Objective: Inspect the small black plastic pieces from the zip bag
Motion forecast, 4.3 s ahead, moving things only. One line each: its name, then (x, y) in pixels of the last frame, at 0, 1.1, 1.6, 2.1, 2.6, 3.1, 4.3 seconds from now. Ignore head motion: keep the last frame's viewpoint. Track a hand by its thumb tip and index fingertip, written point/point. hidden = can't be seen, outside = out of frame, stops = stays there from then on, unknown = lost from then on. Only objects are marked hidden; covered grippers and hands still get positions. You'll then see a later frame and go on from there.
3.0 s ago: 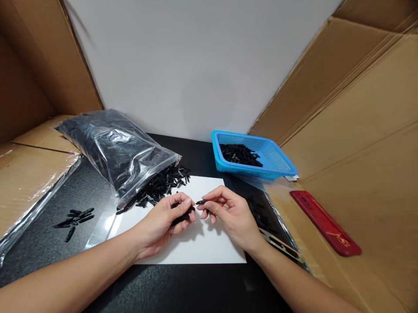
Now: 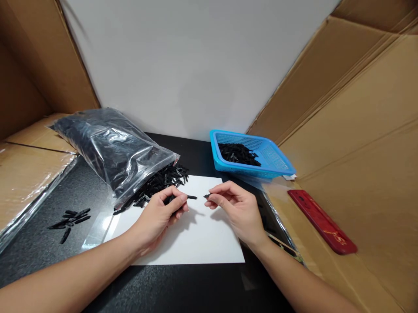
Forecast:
handful of black plastic pieces: (171, 202) (173, 203) (179, 211) (178, 212) (182, 212) (183, 210) (180, 207)
small black plastic piece: (192, 197) (195, 201) (199, 198) (208, 197) (233, 202) hidden hidden
left hand: (191, 193)/(183, 205) (194, 196)/(187, 208) (192, 194)/(190, 203) (190, 200)/(194, 196) (192, 199)/(194, 196) (195, 203)/(197, 191) (198, 201)/(188, 207)
right hand: (208, 193)/(210, 194) (196, 206)/(198, 198) (197, 203)/(203, 204) (207, 200)/(208, 197) (238, 196)/(233, 205) (191, 211)/(184, 208) (192, 208)/(192, 207)

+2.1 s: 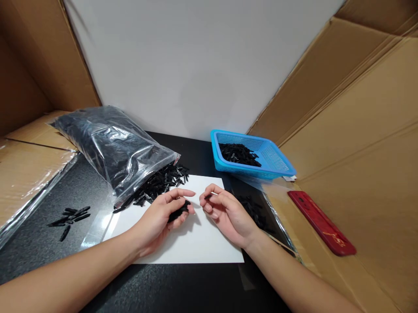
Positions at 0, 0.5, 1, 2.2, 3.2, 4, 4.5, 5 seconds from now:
small black plastic piece: (208, 197) (233, 202) hidden hidden hidden hidden hidden hidden
left hand: (190, 199)/(194, 196) (192, 198)/(194, 196) (196, 202)/(198, 191) (198, 201)/(188, 206) (197, 193)/(194, 206) (196, 191)/(188, 204) (186, 189)/(194, 198) (198, 195)/(193, 204)
right hand: (207, 199)/(209, 197) (238, 196)/(233, 205) (192, 210)/(185, 207) (193, 207)/(192, 207) (205, 192)/(211, 206) (206, 191)/(209, 201) (200, 199)/(197, 199) (204, 197)/(202, 195)

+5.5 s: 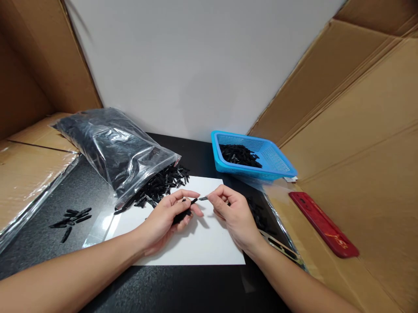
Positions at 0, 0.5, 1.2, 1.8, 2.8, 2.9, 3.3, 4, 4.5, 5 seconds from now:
handful of black plastic pieces: (182, 214) (183, 216) (183, 213) (181, 207) (182, 204) (182, 205) (181, 205) (179, 206) (179, 213) (179, 207)
small black plastic piece: hidden hidden hidden hidden hidden hidden (196, 204) (198, 200) (205, 200) hidden
left hand: (195, 200)/(198, 197) (197, 200)/(196, 200) (196, 211)/(195, 200) (198, 197)/(189, 206) (200, 204)/(194, 200) (201, 205)/(194, 201) (199, 205)/(192, 203) (196, 197)/(192, 199) (194, 200)/(194, 199) (196, 204)/(197, 199)
right hand: (207, 194)/(214, 205) (200, 203)/(196, 202) (204, 199)/(202, 204) (197, 202)/(202, 207) (205, 193)/(213, 205) (209, 191)/(215, 202) (198, 203)/(195, 200) (202, 198)/(202, 205) (208, 193)/(212, 204) (197, 203)/(193, 203)

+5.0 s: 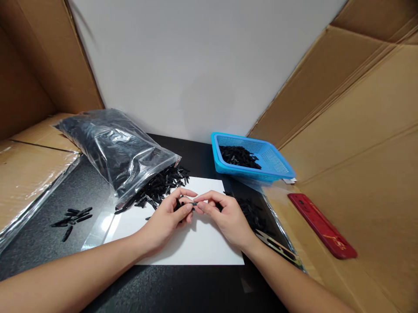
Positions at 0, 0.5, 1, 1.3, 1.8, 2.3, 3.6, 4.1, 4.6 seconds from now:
handful of black plastic pieces: (180, 207) (180, 207) (180, 205) (178, 204) (179, 214) (177, 212) (177, 211) (177, 213) (179, 222)
small black plastic piece: hidden hidden hidden (195, 205) (198, 200) (203, 196) (200, 198) hidden hidden
left hand: (196, 204)/(198, 199) (196, 210)/(196, 200) (199, 204)/(196, 199) (197, 205)/(194, 199) (195, 198)/(190, 200) (197, 198)/(199, 197) (195, 195)/(192, 206) (197, 201)/(193, 203) (193, 216)/(199, 201)
right hand: (197, 203)/(193, 203) (203, 194)/(210, 207) (217, 185)/(215, 199) (197, 206)/(193, 204) (202, 202)/(198, 201) (207, 194)/(209, 199) (203, 199)/(199, 196) (207, 190)/(208, 206) (202, 196)/(203, 203)

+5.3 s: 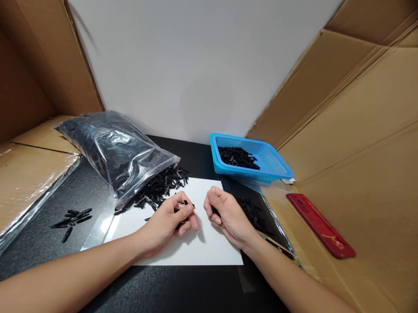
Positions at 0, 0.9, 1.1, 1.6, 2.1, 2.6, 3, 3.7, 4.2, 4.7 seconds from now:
small black plastic piece: hidden (199, 200) (203, 200) (198, 203) (201, 201) (198, 205) (197, 204) (197, 205) (228, 206) hidden
left hand: (198, 200)/(190, 211) (196, 200)/(200, 199) (197, 202)/(199, 201) (196, 198)/(191, 211) (196, 197)/(192, 210) (198, 200)/(193, 210) (197, 201)/(191, 209) (198, 202)/(190, 209) (199, 203)/(191, 209) (201, 205)/(192, 213)
right hand: (206, 190)/(208, 206) (202, 197)/(201, 198) (205, 196)/(204, 198) (202, 202)/(200, 199) (205, 199)/(199, 191) (204, 205)/(201, 199) (206, 196)/(201, 196) (198, 200)/(202, 211) (229, 205)/(232, 211) (214, 193)/(207, 198)

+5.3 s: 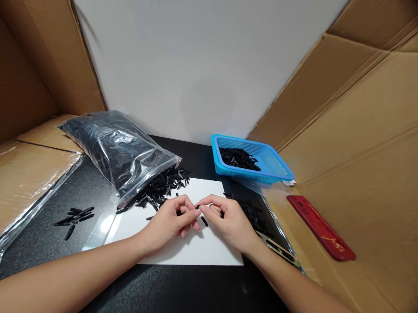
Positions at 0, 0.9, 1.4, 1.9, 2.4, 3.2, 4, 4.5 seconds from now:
handful of black plastic pieces: (180, 215) (181, 232) (181, 231) (181, 230) (180, 230) (180, 231) (182, 231) (184, 229)
left hand: (204, 208)/(194, 217) (207, 217)/(196, 223) (205, 212)/(195, 218) (204, 211)/(194, 217) (203, 211)/(192, 216) (203, 215)/(191, 219) (201, 206)/(197, 219) (201, 206)/(198, 219)
right hand: (201, 206)/(197, 211) (220, 191)/(215, 191) (219, 198)/(215, 203) (202, 208)/(200, 212) (201, 209)/(199, 212) (200, 211)/(197, 215) (228, 188)/(221, 185) (207, 209)/(201, 209)

